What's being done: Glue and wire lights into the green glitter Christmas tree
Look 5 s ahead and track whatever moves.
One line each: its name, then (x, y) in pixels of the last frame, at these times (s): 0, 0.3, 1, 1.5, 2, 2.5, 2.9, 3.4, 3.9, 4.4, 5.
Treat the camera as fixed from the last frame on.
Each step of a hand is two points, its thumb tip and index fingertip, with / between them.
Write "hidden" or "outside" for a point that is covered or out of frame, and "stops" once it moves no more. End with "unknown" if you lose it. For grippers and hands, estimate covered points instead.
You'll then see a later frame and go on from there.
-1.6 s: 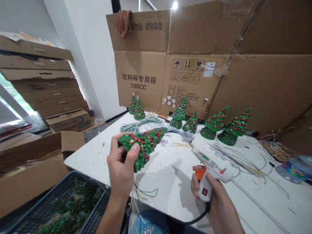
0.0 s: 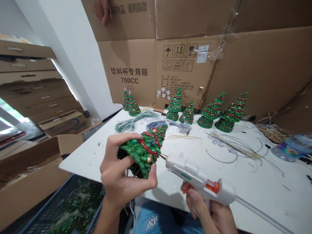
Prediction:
green glitter Christmas tree with red garland: (145, 149) (146, 149) (147, 147) (148, 146) (139, 144) (159, 154) (177, 163) (184, 166) (182, 166) (180, 166) (179, 167)
white hot glue gun: hidden hidden (198, 180) (195, 181) (191, 165) (177, 163) hidden hidden hidden hidden hidden
left hand: (152, 162)/(145, 169) (150, 159)/(143, 170) (151, 156)/(144, 166) (152, 151)/(151, 159) (131, 142)/(137, 147) unknown

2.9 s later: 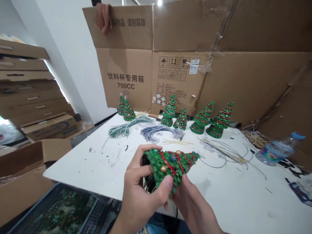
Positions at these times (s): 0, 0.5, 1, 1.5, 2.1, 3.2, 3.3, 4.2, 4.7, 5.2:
green glitter Christmas tree with red garland: (170, 167) (177, 170) (174, 170) (173, 169) (172, 171) (171, 172) (172, 173) (174, 171) stops
left hand: (165, 172)/(168, 183) (165, 172)/(178, 185) (165, 172)/(174, 180) (170, 171)/(173, 178) (171, 174)/(169, 179) (170, 176)/(176, 188) (169, 178)/(175, 189) (174, 203)/(178, 178) (175, 207)/(177, 185) (175, 208)/(176, 186)
right hand: (181, 167)/(166, 160) (185, 163)/(172, 169) (184, 161)/(171, 167) (181, 162)/(166, 163) (180, 166)/(167, 163) (179, 170)/(171, 154) (181, 171)/(170, 155) (179, 170)/(170, 155) (181, 172)/(168, 155) (182, 174)/(170, 157)

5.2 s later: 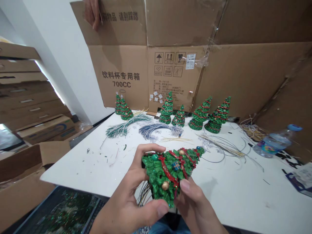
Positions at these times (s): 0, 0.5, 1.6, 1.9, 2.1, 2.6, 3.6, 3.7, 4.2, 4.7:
green glitter Christmas tree with red garland: (170, 172) (169, 170) (170, 168) (171, 168) (171, 167) (171, 166) (179, 156) (179, 157) (178, 159) (177, 161)
left hand: (170, 211)/(171, 187) (166, 201)/(170, 198) (168, 194)/(169, 184) (167, 195)/(170, 186) (169, 194)/(171, 184) (169, 193)/(172, 181) (157, 156)/(157, 156) (159, 157)/(159, 158) (164, 159)/(164, 167) (162, 161)/(163, 166)
right hand: (177, 175)/(166, 157) (179, 172)/(168, 152) (174, 168)/(170, 153) (175, 168)/(170, 150) (175, 167)/(171, 149) (175, 166)/(171, 148) (178, 160)/(181, 147) (178, 161)/(182, 147) (173, 166)/(180, 150) (169, 172)/(182, 150)

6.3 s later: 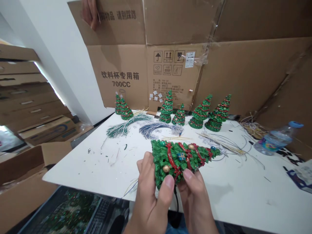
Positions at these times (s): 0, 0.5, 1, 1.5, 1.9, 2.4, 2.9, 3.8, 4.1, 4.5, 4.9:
green glitter Christmas tree with red garland: (179, 160) (179, 161) (178, 162) (178, 161) (176, 160) (175, 159) (174, 157) (165, 155) (166, 155) (166, 156) (171, 154)
right hand: (180, 162)/(182, 147) (184, 165)/(180, 146) (178, 171)/(176, 148) (178, 169)/(177, 146) (175, 168)/(176, 146) (175, 168)/(170, 143) (177, 165)/(171, 145) (175, 154)/(179, 138) (176, 158)/(182, 138) (174, 161)/(182, 139) (184, 148)/(184, 142)

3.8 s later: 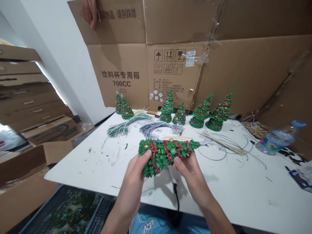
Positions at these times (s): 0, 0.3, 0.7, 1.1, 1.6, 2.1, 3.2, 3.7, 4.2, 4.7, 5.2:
green glitter Christmas tree with red garland: (165, 155) (166, 155) (166, 156) (171, 153) (178, 150) (166, 147) (145, 137) (136, 135) (148, 141) (160, 147) (155, 146)
yellow and white LED wire: hidden hidden hidden hidden hidden hidden (180, 136) (187, 127) (207, 98) (208, 112) (203, 111)
left hand: (152, 148)/(154, 147) (155, 150)/(156, 147) (157, 151)/(157, 146) (154, 149)/(159, 155) (162, 152)/(159, 162) (150, 145)/(153, 152) (133, 140)/(128, 156) (118, 136)/(120, 147) unknown
right hand: (175, 154)/(179, 137) (176, 157)/(183, 137) (174, 160)/(182, 138) (184, 147)/(184, 142) (189, 143)/(193, 136) (180, 148)/(180, 140) (174, 138)/(174, 133) (183, 121)/(182, 118) (200, 103)/(199, 104) (187, 128)/(188, 127) (178, 129)/(178, 129)

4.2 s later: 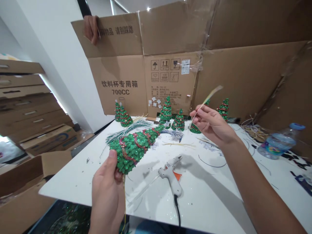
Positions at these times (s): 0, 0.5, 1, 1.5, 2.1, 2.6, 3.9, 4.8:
green glitter Christmas tree with red garland: (145, 151) (158, 157) (153, 156) (153, 157) (153, 156) (153, 156) (148, 153) (146, 154)
yellow and white LED wire: (201, 106) (201, 121) (196, 120) (198, 145) (199, 162) (200, 155) (211, 147) (214, 157)
right hand: (196, 111)/(195, 112) (182, 138)/(182, 137) (173, 139)/(174, 139) (172, 151)/(170, 149) (174, 179)/(172, 180) (175, 170)/(173, 172) (177, 154)/(181, 156) (171, 155)/(178, 159)

